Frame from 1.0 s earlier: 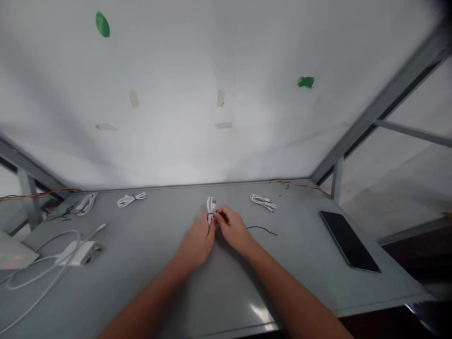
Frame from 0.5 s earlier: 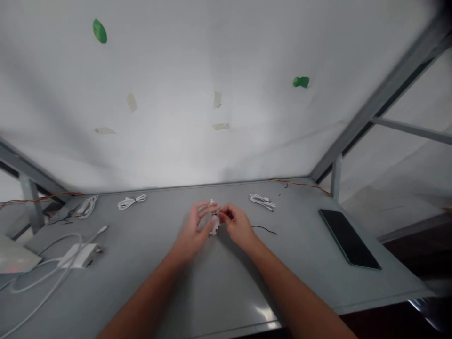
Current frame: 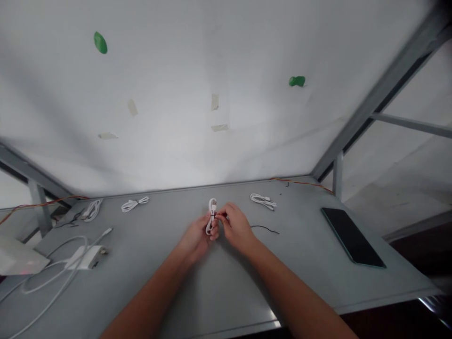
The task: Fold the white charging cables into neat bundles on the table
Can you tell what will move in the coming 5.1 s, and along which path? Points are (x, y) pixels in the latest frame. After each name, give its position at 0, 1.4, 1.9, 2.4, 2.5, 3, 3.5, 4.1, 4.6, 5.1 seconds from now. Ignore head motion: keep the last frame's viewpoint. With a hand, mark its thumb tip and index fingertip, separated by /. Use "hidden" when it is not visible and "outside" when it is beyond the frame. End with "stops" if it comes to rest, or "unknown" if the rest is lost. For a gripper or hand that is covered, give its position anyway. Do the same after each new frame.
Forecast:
white charging cable: (212, 216) (190, 211) (210, 214) (266, 193) (268, 193) (272, 194) stops
white charging cable: (135, 203) (135, 203) (135, 203) (135, 203) (144, 200) (208, 216) (203, 219) (208, 218) (217, 211) (199, 207)
black twist tie: (214, 216) (260, 232) stops
black twist tie: (138, 202) (138, 202) (138, 202) (138, 202) (148, 199) (209, 216) (205, 221) (211, 220) (219, 216) (243, 224)
left hand: (214, 211)/(215, 221) (194, 201)/(194, 210) (216, 219)/(217, 213) (137, 207)/(131, 201) (140, 206)/(139, 203) (203, 209)/(203, 211) (202, 209)/(203, 210) (212, 215)/(211, 208) (220, 219)/(223, 215) (201, 206)/(205, 202)
right hand: (219, 215)/(218, 220) (271, 233)/(270, 236) (212, 213)/(209, 204) (264, 197)/(264, 198) (268, 199)/(269, 199) (220, 214)/(217, 211) (209, 216)/(214, 223) (209, 221)/(216, 224) (218, 212)/(221, 216) (252, 222)/(253, 225)

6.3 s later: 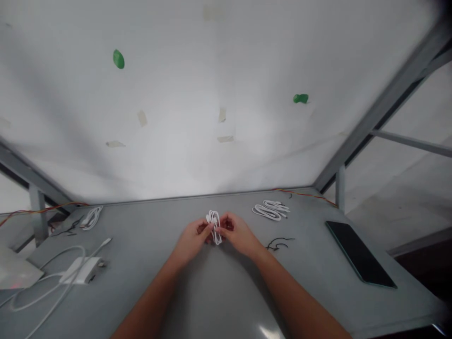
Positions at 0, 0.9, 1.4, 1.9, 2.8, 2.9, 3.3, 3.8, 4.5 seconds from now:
white charging cable: (214, 227) (215, 227) (209, 215) (190, 219) (219, 215) (219, 215) (219, 217) (209, 219) (201, 229)
left hand: (217, 223)/(216, 230) (216, 221)/(219, 224) (166, 206)/(168, 207) (99, 215)/(100, 219) (215, 229)/(215, 228) (215, 230)/(216, 229) (180, 207)/(180, 207) (194, 218)/(183, 216) (186, 210)/(192, 221)
right hand: (212, 228)/(219, 226) (216, 227)/(218, 226) (248, 204)/(248, 206) (284, 195)/(282, 199) (226, 227)/(225, 227) (226, 228)/(225, 227) (256, 200)/(258, 200) (242, 217)/(242, 209) (218, 220)/(212, 216)

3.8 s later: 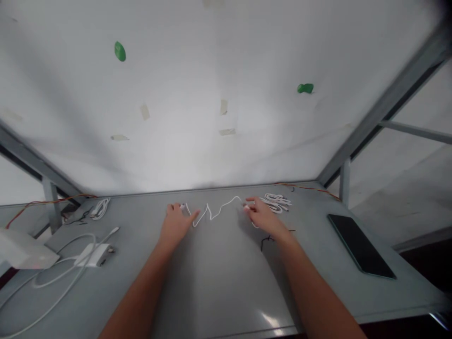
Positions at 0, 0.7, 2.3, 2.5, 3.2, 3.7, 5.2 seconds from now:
white charging cable: (211, 211) (203, 220) (202, 215) (205, 219) (212, 221) (209, 222) (207, 211)
left hand: (197, 210)/(185, 208) (189, 202)/(194, 212) (208, 213)/(207, 211) (210, 214)/(211, 214) (214, 211)/(213, 217) (216, 213)/(215, 219) (214, 208)/(214, 213)
right hand: (244, 209)/(243, 202) (220, 212)/(214, 208) (218, 226)/(217, 226) (222, 218)/(224, 220) (223, 222)/(222, 215) (230, 211)/(227, 206) (219, 213)/(218, 214)

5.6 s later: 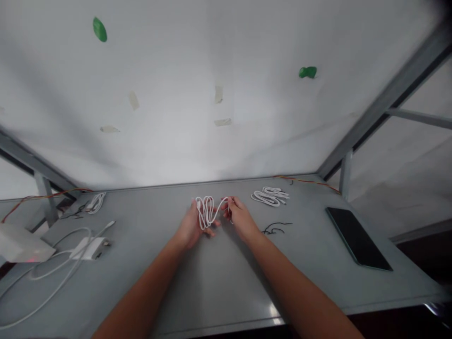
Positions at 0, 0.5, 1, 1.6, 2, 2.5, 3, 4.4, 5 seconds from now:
white charging cable: (208, 211) (219, 217) (223, 218) (224, 217) (222, 216) (211, 208) (212, 205) (205, 203) (207, 204)
left hand: (198, 197)/(214, 200) (217, 206)/(216, 209) (221, 211)/(221, 205) (220, 208)/(221, 208) (226, 212)/(222, 214) (213, 204)/(203, 206) (219, 213)/(216, 199) (216, 212)/(205, 201) (216, 213)/(213, 210)
right hand: (225, 195)/(222, 203) (220, 202)/(223, 210) (220, 202)/(223, 207) (223, 200)/(227, 207) (222, 198)/(222, 202) (228, 195)/(223, 197) (226, 198)/(223, 198) (224, 205)/(228, 202) (218, 202)/(220, 204)

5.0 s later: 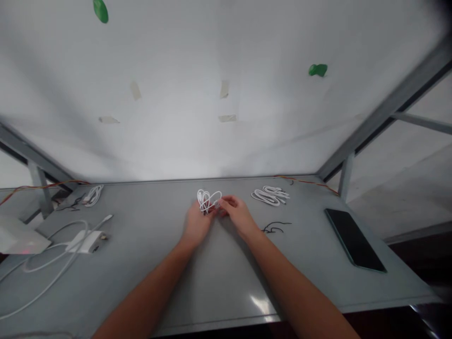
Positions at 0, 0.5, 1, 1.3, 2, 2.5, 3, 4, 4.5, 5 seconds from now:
white charging cable: (207, 201) (219, 203) (218, 207) (211, 204) (221, 213) (222, 213) (224, 212) (222, 206) (223, 211) (215, 208)
left hand: (216, 210)/(213, 207) (216, 215)/(221, 205) (221, 213)/(218, 208) (218, 212)/(211, 206) (223, 208)/(225, 203) (223, 205)/(225, 203) (226, 209)/(225, 201) (215, 199)/(222, 207) (219, 205)/(216, 219) (211, 202)/(208, 216)
right hand: (219, 199)/(221, 201) (219, 206)/(223, 201) (224, 206)/(221, 202) (235, 206)/(234, 192) (219, 203)/(219, 200) (223, 202)/(220, 200) (222, 202)/(221, 200) (232, 191)/(224, 197) (234, 201)/(233, 203) (282, 230)/(281, 231)

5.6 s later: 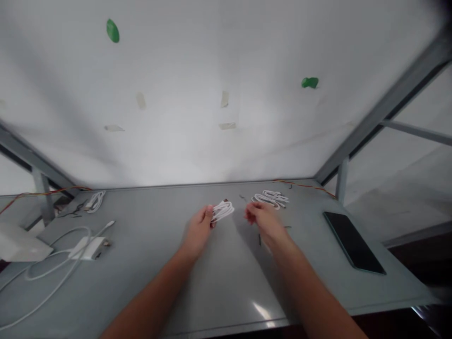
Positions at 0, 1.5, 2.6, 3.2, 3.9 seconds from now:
white charging cable: (222, 211) (211, 215) (208, 219) stops
black twist tie: (246, 201) (212, 215) stops
left hand: (213, 205)/(220, 215) (208, 210)/(212, 216) (211, 220)/(213, 219) stops
right hand: (246, 204)/(248, 210) (218, 219)/(212, 220) (219, 220)/(214, 223) (220, 215)/(217, 217) (219, 218)/(216, 223)

